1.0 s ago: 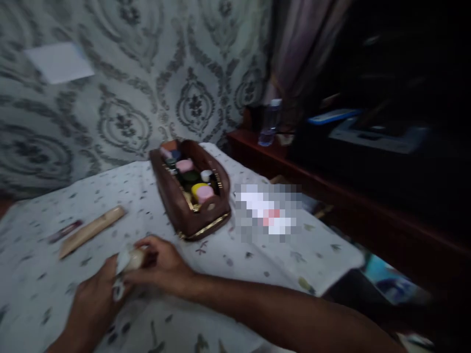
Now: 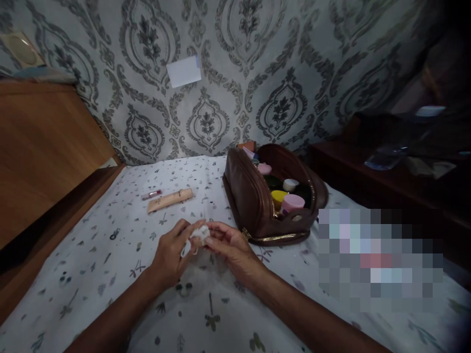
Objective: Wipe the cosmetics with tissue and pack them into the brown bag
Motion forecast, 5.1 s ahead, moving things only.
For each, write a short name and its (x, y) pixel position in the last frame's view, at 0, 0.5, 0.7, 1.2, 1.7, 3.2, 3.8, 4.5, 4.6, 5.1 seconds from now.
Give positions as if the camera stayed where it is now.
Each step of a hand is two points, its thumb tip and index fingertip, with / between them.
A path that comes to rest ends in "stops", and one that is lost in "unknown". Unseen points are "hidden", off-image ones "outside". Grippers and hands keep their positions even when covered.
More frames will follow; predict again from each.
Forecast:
white tissue: (194, 238) (187, 239) (192, 247) (199, 245) (212, 246) (226, 224) (106, 195) (150, 210) (156, 212) (191, 224)
small cream jar with pale yellow lid: (204, 233) (201, 231) (204, 230) (210, 229) (310, 179) (295, 170) hidden hidden hidden hidden
dark red lip gloss tube: (152, 194) (152, 194) (152, 194) (152, 194) (152, 194) (152, 194) (152, 194) (148, 188) (152, 185) (211, 225)
left hand: (197, 237)/(204, 229) (195, 230)/(200, 227) (200, 234)/(205, 226) (198, 248)/(210, 229) (220, 231)/(232, 222) (224, 216)/(236, 195) (119, 187)/(122, 192) (150, 189)/(148, 191) (153, 190)/(154, 192) (195, 217)/(198, 216)
right hand: (206, 239)/(203, 227) (204, 237)/(205, 228) (200, 242)/(209, 228) (211, 236)/(207, 227) (318, 190)/(301, 159) (305, 147)/(314, 157) (235, 254)/(248, 271) (181, 239)/(188, 250) (187, 231)/(187, 229) (211, 221)/(206, 225)

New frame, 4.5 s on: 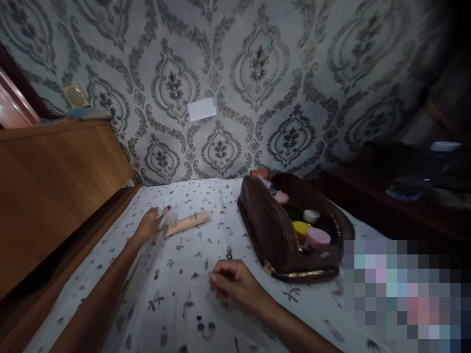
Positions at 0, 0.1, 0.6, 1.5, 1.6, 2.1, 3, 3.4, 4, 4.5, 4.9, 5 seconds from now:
white tissue: (172, 237) (179, 240) (214, 255) (212, 268) (218, 264) (227, 276) (225, 284) (214, 269) (221, 289) (212, 271) (222, 291) (216, 282)
dark red lip gloss tube: (165, 211) (170, 209) (233, 257) (221, 270) (224, 267) (233, 249) (233, 251) (229, 269) (231, 255) (225, 269) (233, 253) (231, 259)
left hand: (168, 213)/(165, 214) (173, 215)/(172, 216) (218, 248)/(219, 246) (212, 257)/(222, 250) (215, 262)/(227, 252) (224, 277)/(239, 275) (225, 277)/(238, 275) (215, 257)/(221, 253) (225, 278)/(237, 277) (213, 255)/(220, 251) (226, 280)/(238, 281) (219, 266)/(229, 263)
right hand: (207, 273)/(211, 284) (213, 263)/(208, 259) (236, 255)/(228, 256) (226, 270)/(218, 262) (229, 267)/(222, 258) (235, 259)/(230, 255) (235, 262)/(227, 259) (229, 269)/(222, 258) (233, 261)/(227, 256) (229, 268)/(221, 255) (232, 261)/(226, 254) (231, 264)/(224, 258)

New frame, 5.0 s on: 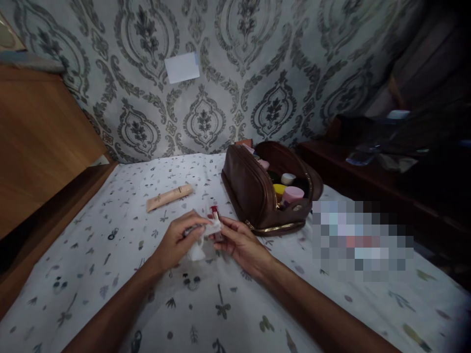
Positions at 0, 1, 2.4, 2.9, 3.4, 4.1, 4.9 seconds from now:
white tissue: (202, 240) (205, 240) hidden hidden hidden hidden (164, 238)
dark red lip gloss tube: (216, 221) (216, 218) (279, 125) (262, 143) hidden hidden hidden
beige cosmetic squeeze tube: (170, 197) (170, 197) (170, 197) (170, 197) (170, 197) (175, 197) (183, 239)
right hand: (215, 222)/(209, 220) (218, 220)/(213, 217) (278, 133)/(274, 131) (261, 145)/(265, 138) (268, 138)/(270, 142) (205, 220)/(201, 215) (207, 246)/(204, 235)

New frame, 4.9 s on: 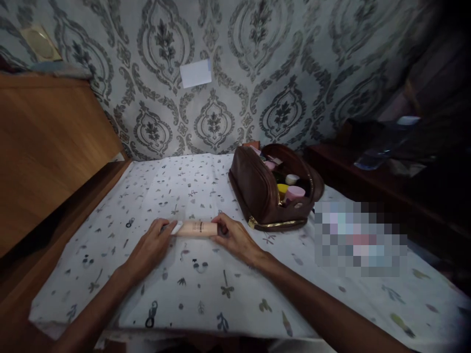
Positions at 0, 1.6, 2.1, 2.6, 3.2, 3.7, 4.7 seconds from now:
white tissue: (177, 227) hidden hidden (188, 222) (213, 228) (192, 219) (217, 229)

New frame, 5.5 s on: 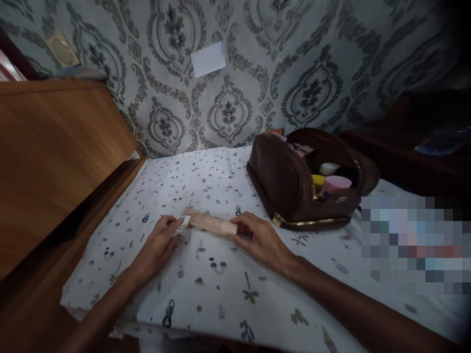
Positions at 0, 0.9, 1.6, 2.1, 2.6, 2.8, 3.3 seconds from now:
white tissue: (183, 226) (204, 217) (192, 207) (232, 229) (186, 206) (187, 204) (220, 206)
beige cosmetic squeeze tube: (210, 225) (211, 225) (211, 225) (205, 220) (215, 225) (214, 226) (214, 211)
left hand: (177, 234)/(187, 216) (196, 234)/(207, 212) (191, 211)/(196, 207) (219, 246)/(234, 222) (190, 218)/(191, 197) (187, 211)/(192, 196) (211, 227)/(222, 208)
right hand: (233, 234)/(230, 227) (228, 229)/(225, 229) (232, 226)/(229, 225) (232, 239)/(228, 220) (229, 226)/(222, 227) (229, 228)/(222, 231) (234, 220)/(230, 224)

